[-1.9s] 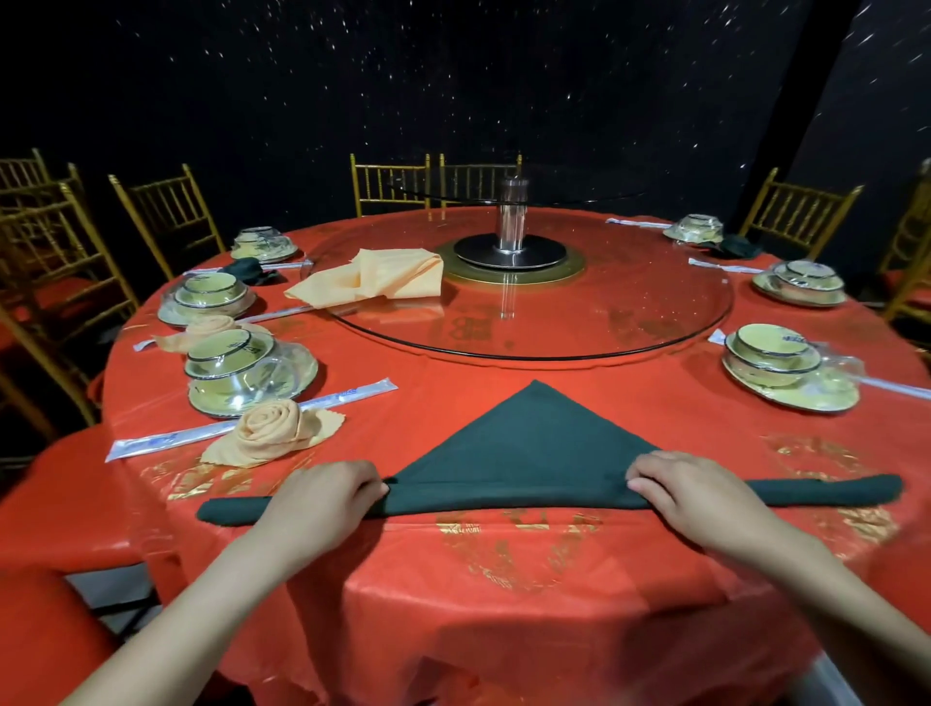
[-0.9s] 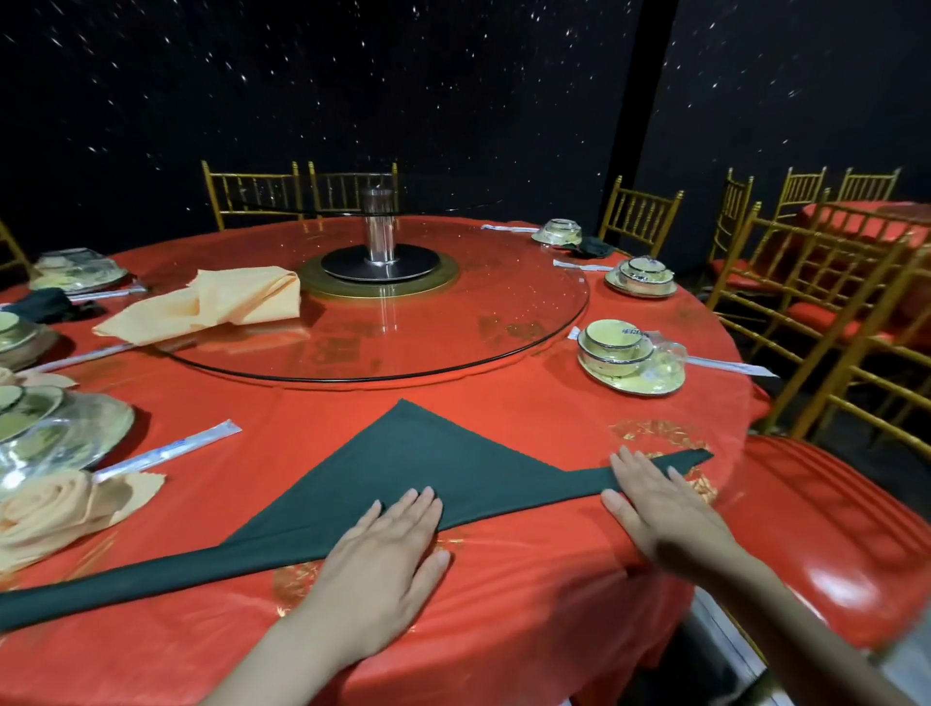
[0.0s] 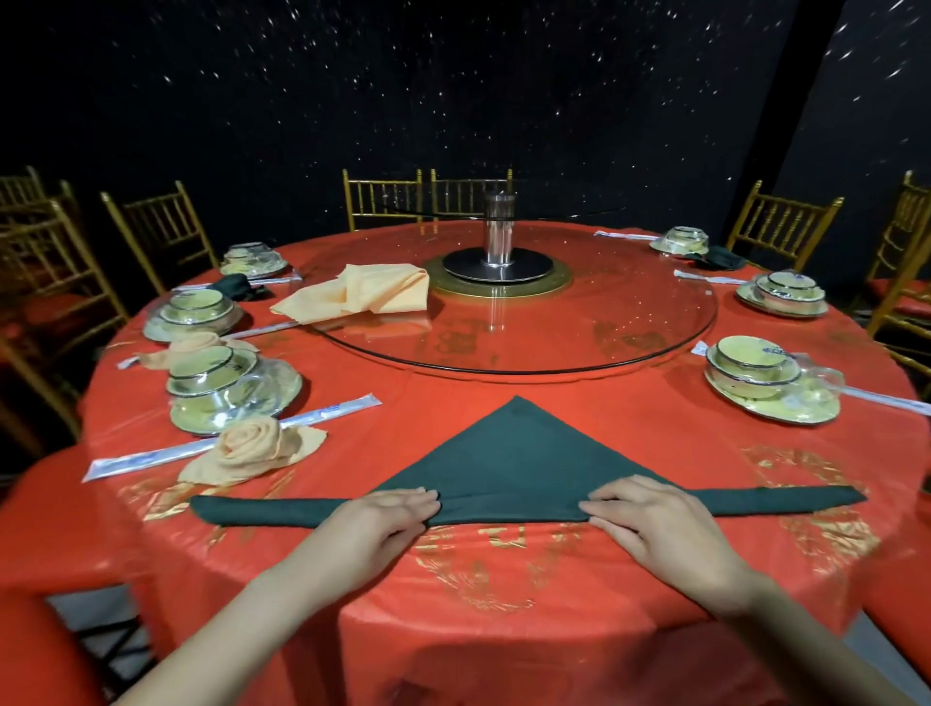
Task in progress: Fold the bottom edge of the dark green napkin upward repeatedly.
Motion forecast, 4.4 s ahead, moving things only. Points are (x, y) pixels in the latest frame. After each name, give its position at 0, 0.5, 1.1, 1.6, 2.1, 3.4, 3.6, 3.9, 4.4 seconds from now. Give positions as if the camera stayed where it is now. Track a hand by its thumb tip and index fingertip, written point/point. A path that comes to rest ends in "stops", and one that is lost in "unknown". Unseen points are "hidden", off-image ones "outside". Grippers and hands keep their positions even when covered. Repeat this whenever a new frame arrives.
dark green cloth napkin: (518, 477) (508, 493) (531, 482) (518, 471) (522, 470) (499, 484) (495, 487) (510, 483) (526, 476)
left hand: (436, 528)/(438, 520) (353, 530)/(361, 529) (514, 515)/(518, 491) (575, 530)/(548, 514) (581, 535)/(560, 514) unknown
right hand: (590, 514)/(579, 515) (592, 508)/(587, 518) (585, 498)/(584, 501) (706, 506)/(695, 460) (740, 497)/(746, 455) unknown

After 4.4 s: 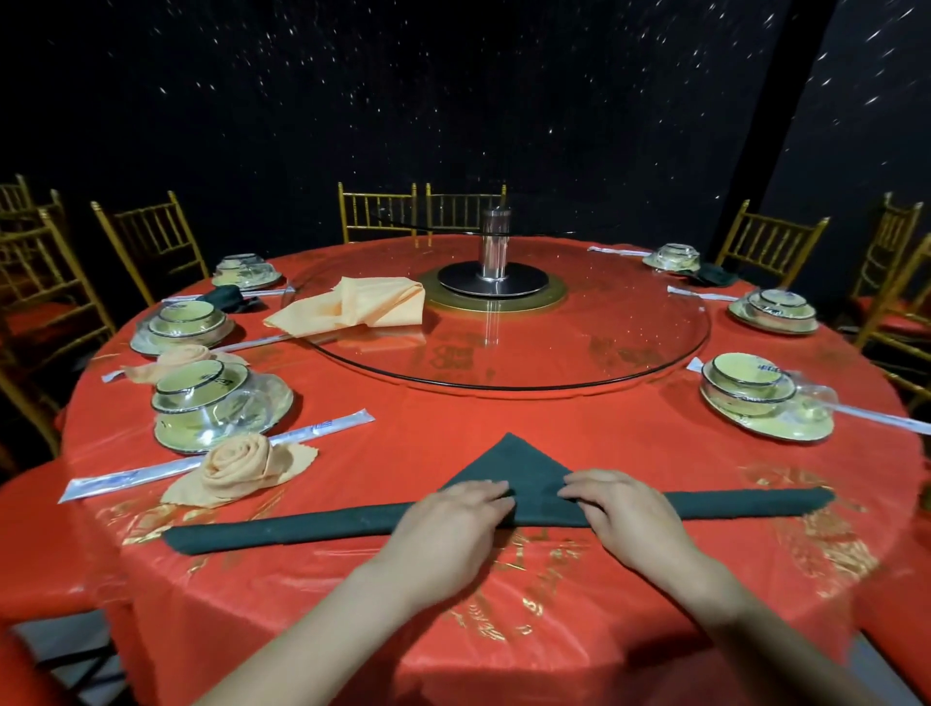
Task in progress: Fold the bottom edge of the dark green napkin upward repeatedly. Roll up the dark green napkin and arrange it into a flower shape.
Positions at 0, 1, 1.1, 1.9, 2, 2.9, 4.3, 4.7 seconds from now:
dark green cloth napkin: (527, 495) (692, 490) (678, 488) (656, 489) (656, 488) (666, 486) (665, 491) (662, 500)
left hand: (480, 536)/(500, 525) (547, 562)/(553, 552) (539, 555)/(554, 548) (466, 570)/(479, 569) (483, 561)/(469, 570) (477, 582)/(506, 554) (537, 544)/(548, 538) (551, 554)/(557, 558)
right hand: (584, 502)/(559, 492) (770, 507)/(758, 493) (707, 513)/(705, 507) (484, 583)/(501, 614) (487, 581)/(510, 613) (485, 591)/(497, 608) (530, 583)/(550, 569) (563, 571)/(575, 584)

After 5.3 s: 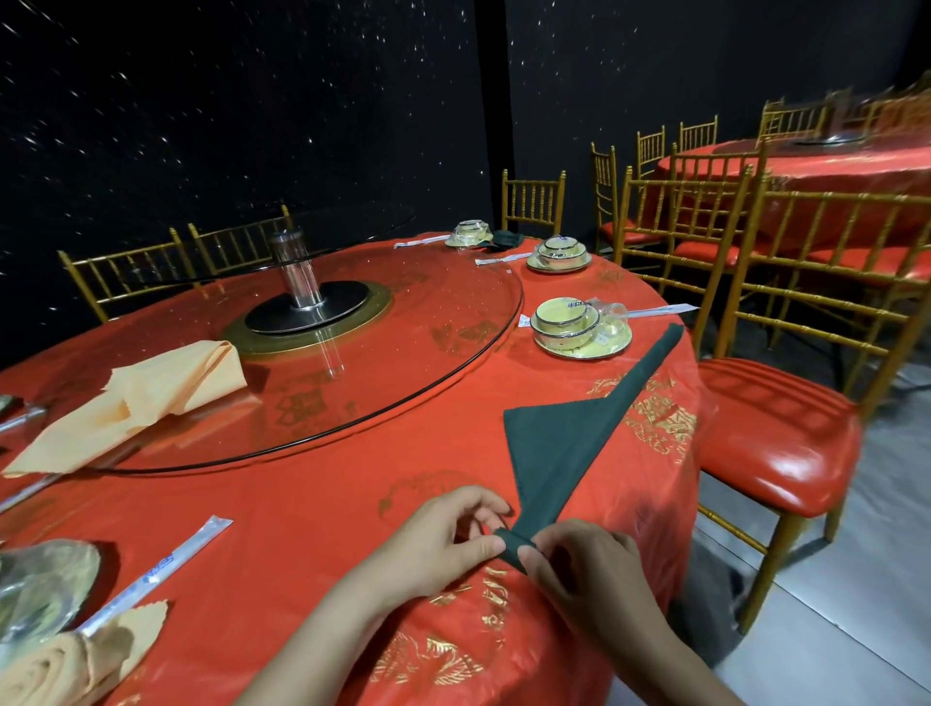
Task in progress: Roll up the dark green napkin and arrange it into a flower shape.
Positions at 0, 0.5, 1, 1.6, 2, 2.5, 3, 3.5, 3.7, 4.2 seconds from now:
dark green cloth napkin: (553, 459) (555, 454) (559, 472) (578, 483) (594, 483) (600, 473) (601, 521) (596, 494) (598, 479) (608, 452)
left hand: (506, 538)/(511, 514) (520, 517)/(527, 499) (545, 512)/(524, 524) (569, 531)/(579, 512) (588, 502)/(583, 480) (595, 498)/(606, 475) (592, 525)/(587, 508) (611, 527)/(607, 485) (601, 495)/(612, 466) (613, 463)/(615, 433)
right hand: (522, 551)/(534, 557) (533, 545)/(546, 518) (553, 549)/(561, 515) (591, 515)/(606, 535) (604, 530)/(602, 496) (619, 517)/(615, 461) (622, 544)/(603, 502) (610, 490)/(604, 483) (619, 497)/(607, 460) (633, 448)/(620, 440)

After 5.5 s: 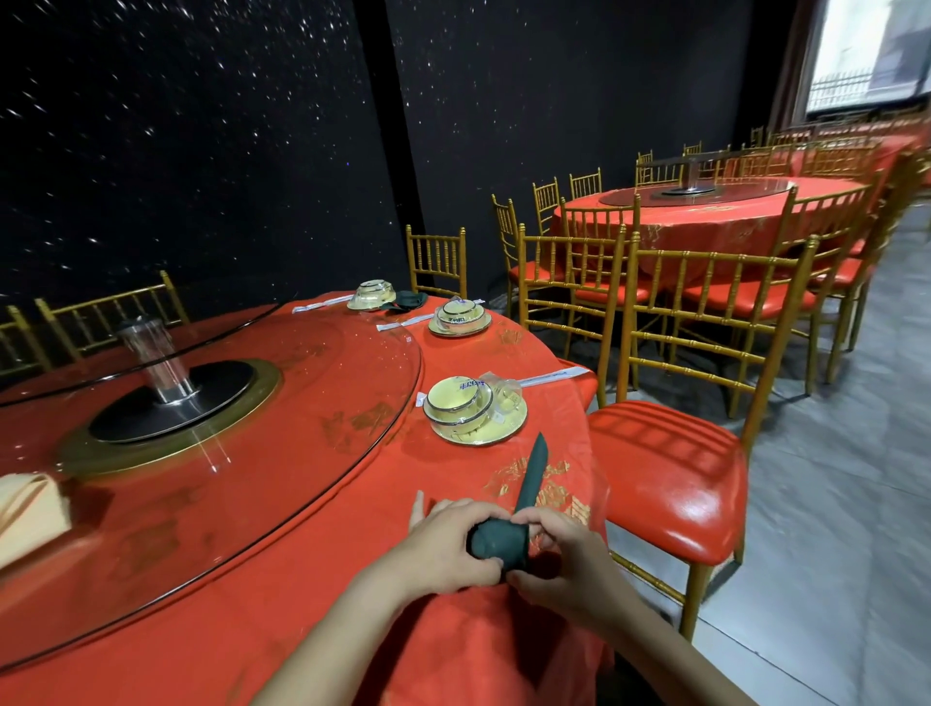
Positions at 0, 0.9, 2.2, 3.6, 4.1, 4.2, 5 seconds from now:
dark green cloth napkin: (499, 542) (491, 592) (526, 496) outside outside outside outside
left hand: (504, 562)/(518, 515) (485, 590)/(482, 566) (520, 514)/(534, 460) outside/(304, 672) (300, 703)/(307, 659) (297, 695)/(305, 662) (278, 698)/(272, 703)
right hand: (507, 579)/(504, 526) (497, 604)/(489, 546) (533, 529)/(526, 473) outside/(300, 696) (334, 661)/(320, 693) (326, 667)/(311, 703) (298, 672)/(299, 642)

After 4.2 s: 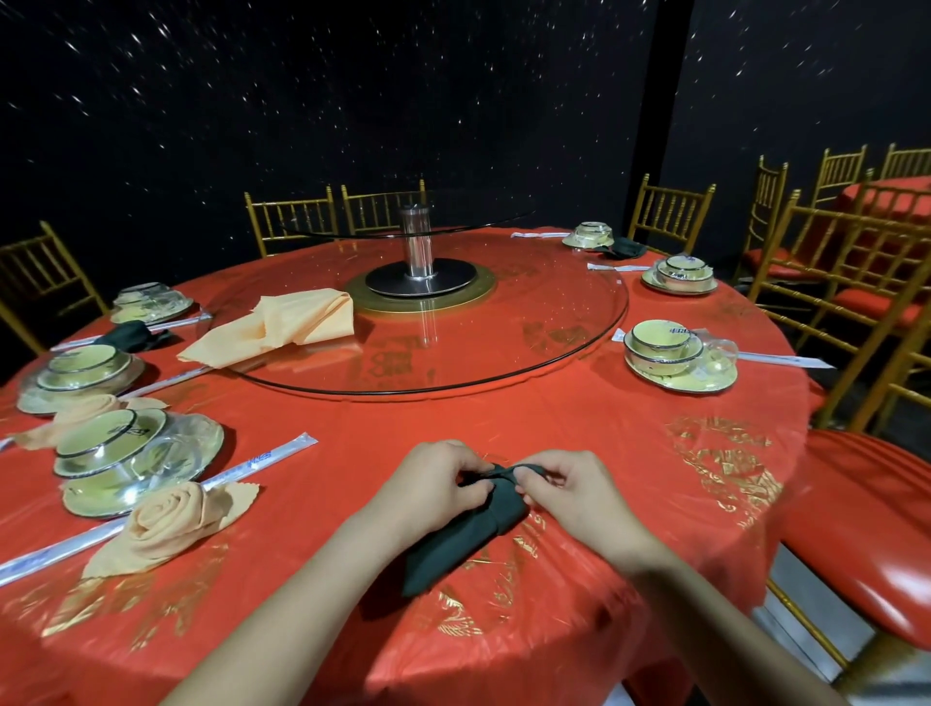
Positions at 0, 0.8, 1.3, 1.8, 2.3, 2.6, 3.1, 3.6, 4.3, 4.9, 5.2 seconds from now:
dark green cloth napkin: (474, 525) (472, 524) (471, 522) (468, 524) (472, 525) (468, 522) (468, 524) (469, 510) (489, 475) (498, 479) (497, 475)
left hand: (491, 478)/(497, 465) (480, 472)/(470, 478) (479, 460)/(472, 464) (473, 464)/(475, 456) (476, 467)/(466, 472) (472, 462)/(471, 455) (473, 468)/(480, 462) (450, 454)/(469, 450) (470, 404)/(476, 400) (496, 421)/(490, 431) (464, 438)/(471, 420)
right hand: (515, 471)/(504, 483) (492, 467)/(497, 450) (496, 464)/(496, 455) (490, 480)/(476, 465) (489, 458)/(484, 437) (487, 471)/(487, 460) (485, 476)/(488, 461) (500, 536)/(487, 469) (512, 392)/(530, 428) (496, 441)/(512, 442) (534, 444)/(526, 419)

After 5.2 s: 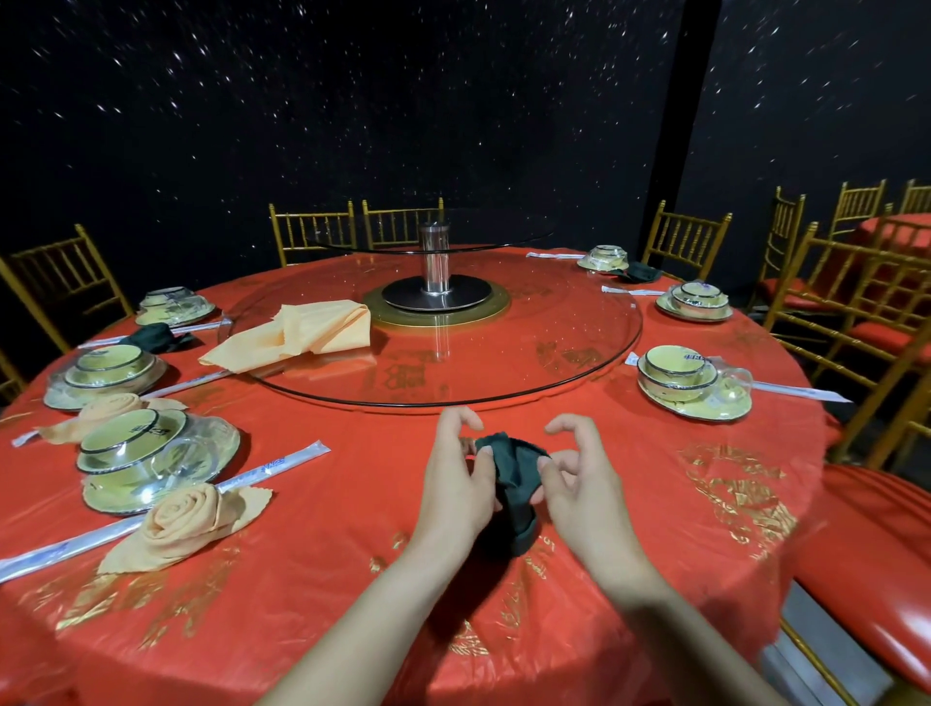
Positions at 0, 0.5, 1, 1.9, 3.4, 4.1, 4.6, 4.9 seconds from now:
dark green cloth napkin: (509, 492) (503, 493) (500, 496) (495, 506) (485, 507) (500, 516) (495, 498) (489, 509)
left hand: (477, 454)/(486, 437) (448, 479)/(477, 456) (476, 454)/(484, 449) (438, 479)/(449, 465) (444, 483)/(452, 456) (495, 542)/(505, 480) (491, 470)/(488, 478) (477, 473)/(473, 456)
right hand: (547, 463)/(540, 438) (567, 482)/(533, 460) (513, 454)/(510, 453) (544, 488)/(540, 472) (507, 529)/(502, 504) (513, 543)/(505, 495) (495, 474)/(492, 494) (482, 481)/(499, 485)

